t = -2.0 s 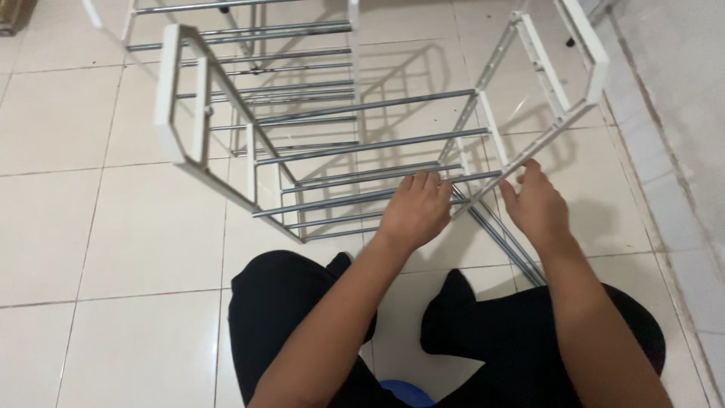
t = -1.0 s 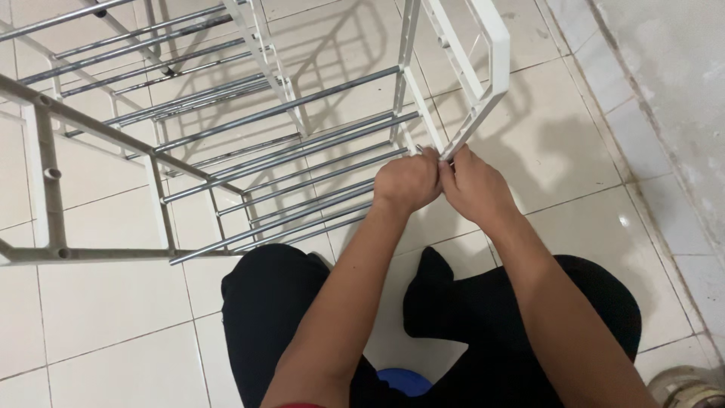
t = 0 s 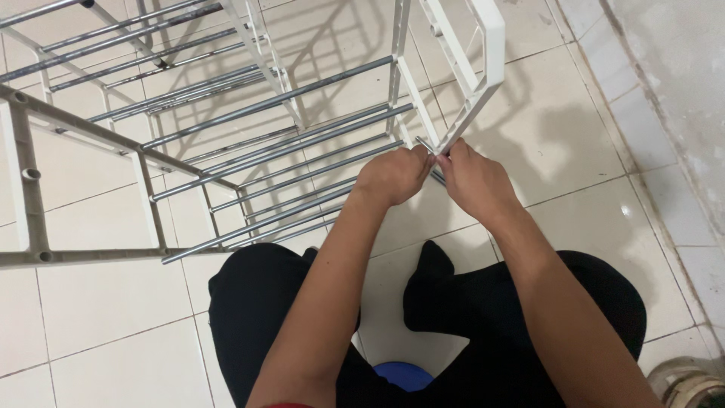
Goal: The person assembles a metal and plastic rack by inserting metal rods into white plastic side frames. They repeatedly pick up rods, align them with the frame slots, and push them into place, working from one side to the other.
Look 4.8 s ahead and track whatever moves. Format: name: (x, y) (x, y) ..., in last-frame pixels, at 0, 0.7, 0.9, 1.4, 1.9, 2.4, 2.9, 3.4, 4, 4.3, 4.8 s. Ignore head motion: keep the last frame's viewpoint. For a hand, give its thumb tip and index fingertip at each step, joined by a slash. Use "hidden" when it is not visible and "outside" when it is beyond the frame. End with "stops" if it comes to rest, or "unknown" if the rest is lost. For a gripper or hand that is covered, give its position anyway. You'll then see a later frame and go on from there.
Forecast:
left hand: (432, 161)/(416, 165) (427, 167)/(415, 165) (426, 159)/(421, 172) (433, 163)/(416, 161) (438, 162)/(417, 165) (429, 163)/(414, 164) (420, 166)/(410, 161) (419, 160)/(412, 167) (433, 177)/(413, 160) (437, 168)/(405, 171) (429, 165)/(413, 162)

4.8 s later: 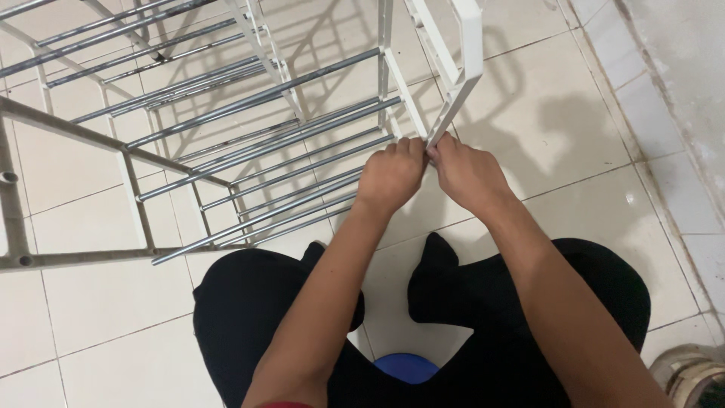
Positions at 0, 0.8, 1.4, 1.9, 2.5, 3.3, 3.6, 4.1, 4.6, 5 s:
white plastic rack with metal rods: (267, 143) (271, 139) (272, 133) (270, 124) (266, 136) stops
gray metal rod: (290, 205) (308, 207) (322, 221) (516, 173) (575, 208) (500, 185) (486, 184) (475, 192) (476, 183) (444, 190)
left hand: (428, 156)/(412, 153) (411, 167)/(410, 153) (427, 188)/(416, 147) (439, 177)/(418, 172) (482, 188)/(474, 176) (424, 186)/(424, 168) (419, 186)/(420, 173) (417, 187)/(418, 177) (422, 180)/(422, 170) (394, 173)/(381, 169)
right hand: (434, 151)/(441, 148) (434, 141)/(447, 147) (467, 173)/(456, 171) (568, 170)/(584, 154) (550, 209)/(547, 199) (491, 181)/(488, 177) (469, 177)/(467, 172) (448, 184)/(456, 177) (444, 181)/(451, 171) (420, 163)/(423, 155)

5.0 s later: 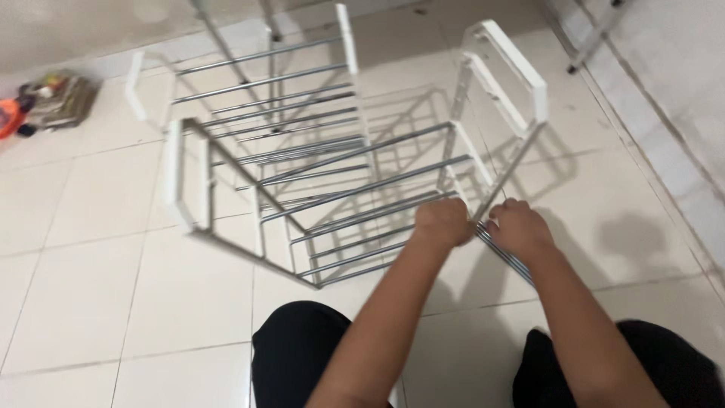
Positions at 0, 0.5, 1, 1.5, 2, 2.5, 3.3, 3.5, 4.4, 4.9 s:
white plastic rack with metal rods: (362, 193) (390, 185) (390, 194) (388, 218) (394, 219) (403, 216) (406, 220) (401, 224) (404, 224) (406, 228)
gray metal rod: (366, 188) (382, 180) (392, 186) (385, 214) (392, 219) (396, 214) (403, 221) (395, 220) (396, 224) (401, 226)
left hand: (468, 227)/(454, 223) (299, 199)/(276, 173) (273, 218)/(260, 211) (247, 244)/(235, 234) (260, 243)/(255, 239) (262, 235)/(258, 237) (260, 228)/(263, 239) (261, 229)/(257, 231) (273, 236)/(258, 226) (274, 238)/(259, 227)
right hand: (490, 225)/(493, 218) (412, 211)/(414, 184) (390, 196)/(387, 185) (336, 238)/(328, 217) (294, 238)/(313, 231) (302, 230)/(326, 231) (289, 228)/(318, 243) (286, 237)/(299, 228) (285, 239)/(280, 232) (288, 243)/(289, 234)

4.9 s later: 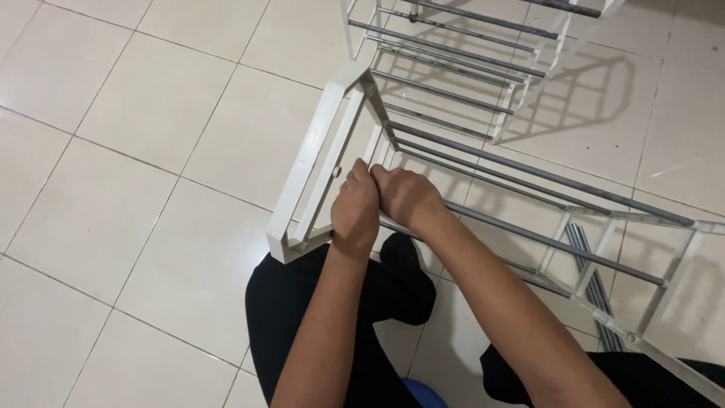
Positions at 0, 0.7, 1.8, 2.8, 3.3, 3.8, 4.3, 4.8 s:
white plastic rack with metal rods: (498, 221) (502, 225) (500, 221) (502, 218) (503, 216) (510, 220) (497, 218) (488, 210)
gray metal rod: (513, 228) (517, 232) (512, 232) (516, 231) (512, 225) (505, 222) (494, 222) (492, 219)
left hand: (369, 182)/(357, 163) (372, 182)/(364, 173) (369, 175)/(361, 167) (364, 179)/(361, 170) (365, 179)/(360, 165) (367, 187)/(344, 160) (456, 211)/(473, 182) (586, 258)/(571, 245)
right hand: (380, 192)/(384, 182) (379, 188)/(381, 184) (378, 185)/(378, 174) (370, 175)/(380, 190) (391, 187)/(409, 183) (554, 255)/(572, 237) (559, 265)/(570, 249) (634, 296)/(694, 277)

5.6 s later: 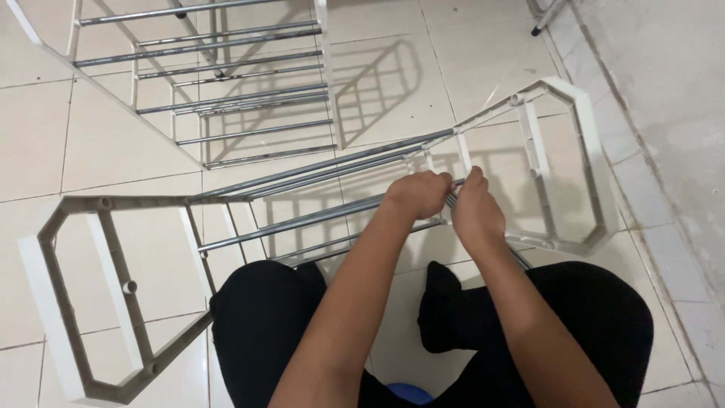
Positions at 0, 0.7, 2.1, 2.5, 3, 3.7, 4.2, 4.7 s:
gray metal rod: (333, 214) (330, 214) (330, 214) (333, 221) (319, 223) stops
left hand: (446, 188)/(440, 190) (451, 193)/(448, 188) (455, 192)/(446, 193) (449, 191)/(454, 173) (447, 200)/(441, 195) (438, 180)/(436, 180) (438, 186)/(440, 177) (433, 186)/(431, 189)
right hand: (463, 195)/(478, 169) (465, 192)/(474, 186) (464, 207)/(470, 184) (459, 187)/(471, 182) (461, 196)/(463, 182) (462, 196)/(463, 181) (452, 190)/(469, 161) (451, 191)/(465, 160)

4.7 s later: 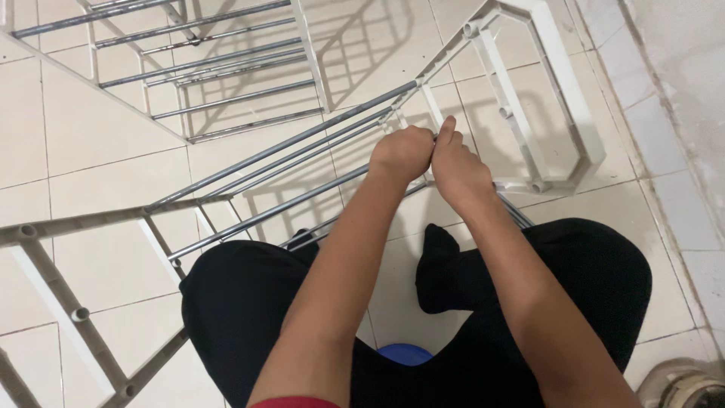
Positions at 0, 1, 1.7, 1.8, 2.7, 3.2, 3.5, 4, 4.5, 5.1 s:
white plastic rack with metal rods: (306, 184) (303, 184) (303, 187) (306, 184) (312, 167) (306, 164) (308, 168) (307, 173) (299, 158) (308, 159)
gray metal rod: (306, 196) (304, 198) (307, 200) (307, 194) (324, 156) (320, 160) (327, 167) (322, 172) (299, 154) (299, 154)
left hand: (422, 150)/(421, 153) (435, 137)/(431, 142) (437, 138)/(428, 143) (430, 141)/(422, 136) (161, 216)/(119, 201) (188, 214)/(162, 205) (184, 213)/(148, 198) (191, 217)/(144, 189) (189, 198)/(136, 185) (406, 147)/(412, 115)
right hand: (441, 154)/(455, 119) (453, 158)/(448, 141) (450, 159)/(448, 136) (443, 151)/(447, 130) (452, 152)/(467, 117) (192, 196)/(187, 183) (179, 201)/(188, 196) (186, 201)/(180, 170) (402, 145)/(424, 115) (451, 146)/(461, 120)

